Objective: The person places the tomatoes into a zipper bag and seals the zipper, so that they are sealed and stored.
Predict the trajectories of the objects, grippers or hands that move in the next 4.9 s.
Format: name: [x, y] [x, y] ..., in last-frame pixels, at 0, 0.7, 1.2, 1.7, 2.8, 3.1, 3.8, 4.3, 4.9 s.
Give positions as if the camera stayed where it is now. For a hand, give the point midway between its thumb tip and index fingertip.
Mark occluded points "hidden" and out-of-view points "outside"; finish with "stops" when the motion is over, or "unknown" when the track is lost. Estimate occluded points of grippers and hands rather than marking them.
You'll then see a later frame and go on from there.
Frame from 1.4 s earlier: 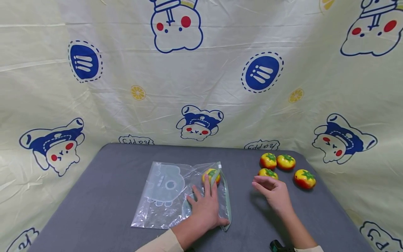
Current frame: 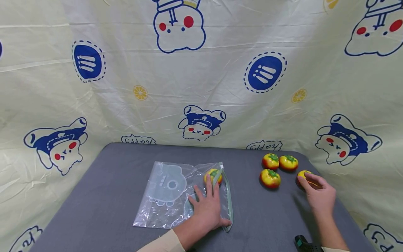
yellow-red tomato: [306, 179] [306, 179] [307, 180] [307, 180] [307, 181] [307, 181] [302, 182] [298, 184] [286, 187]
right hand: [307, 173] [317, 173] [316, 173] [319, 175] [317, 178] [316, 178] [310, 178] [305, 181] [294, 185]

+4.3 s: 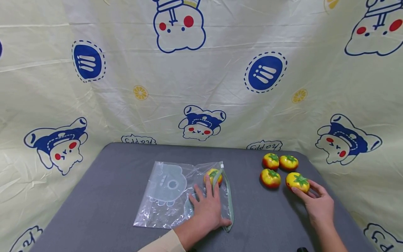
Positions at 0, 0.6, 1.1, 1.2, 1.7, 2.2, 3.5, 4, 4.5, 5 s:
yellow-red tomato: [298, 183] [286, 186] [277, 189] [274, 189] [264, 189] [253, 187] [234, 186] [231, 187] [229, 186] [227, 186]
right hand: [306, 180] [294, 184] [285, 187] [282, 187] [272, 188] [262, 186] [245, 184] [242, 185] [240, 184] [237, 184]

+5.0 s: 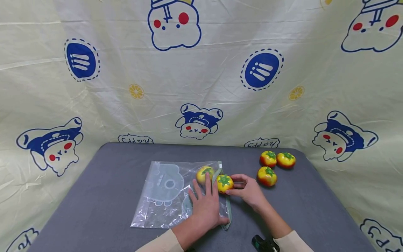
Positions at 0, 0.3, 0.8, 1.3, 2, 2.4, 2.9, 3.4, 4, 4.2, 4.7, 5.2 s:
yellow-red tomato: [205, 175] [203, 174] [200, 174] [198, 174] stops
yellow-red tomato: [224, 184] [222, 184] [219, 182] [216, 182] [213, 182] stops
right hand: [235, 182] [232, 181] [230, 181] [229, 181] [229, 180] [232, 180] [242, 179] [259, 175] [275, 169] stops

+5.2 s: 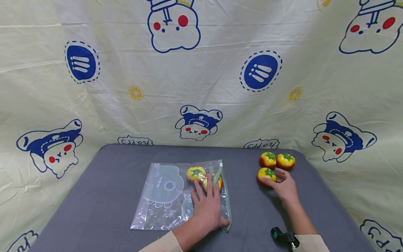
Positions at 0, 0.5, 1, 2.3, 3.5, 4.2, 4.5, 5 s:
yellow-red tomato: [266, 178] [266, 178] [265, 178] [253, 186] [240, 191] [235, 191] stops
right hand: [275, 172] [274, 174] [273, 175] [261, 183] [249, 187] [245, 188] stops

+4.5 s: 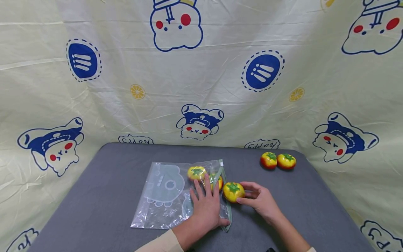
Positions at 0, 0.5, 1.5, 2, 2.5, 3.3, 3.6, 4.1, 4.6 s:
yellow-red tomato: [196, 174] [196, 174] [191, 172] [188, 171] [186, 172] [183, 171] stops
yellow-red tomato: [213, 183] [213, 183] [207, 181] [204, 181] [202, 182] [196, 183] stops
yellow-red tomato: [234, 192] [233, 191] [227, 188] [225, 187] [222, 186] [218, 184] [216, 183] stops
right hand: [244, 189] [243, 188] [237, 185] [235, 184] [233, 183] stops

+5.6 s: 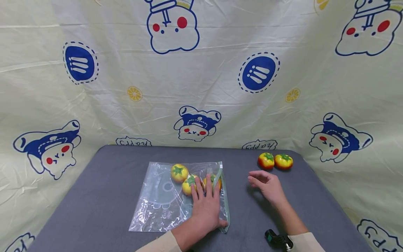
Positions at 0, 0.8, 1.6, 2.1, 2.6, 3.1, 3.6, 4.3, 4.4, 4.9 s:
right hand: [255, 175] [278, 160] [292, 154] [292, 155] [292, 156] [291, 158] [291, 159] [293, 160] stops

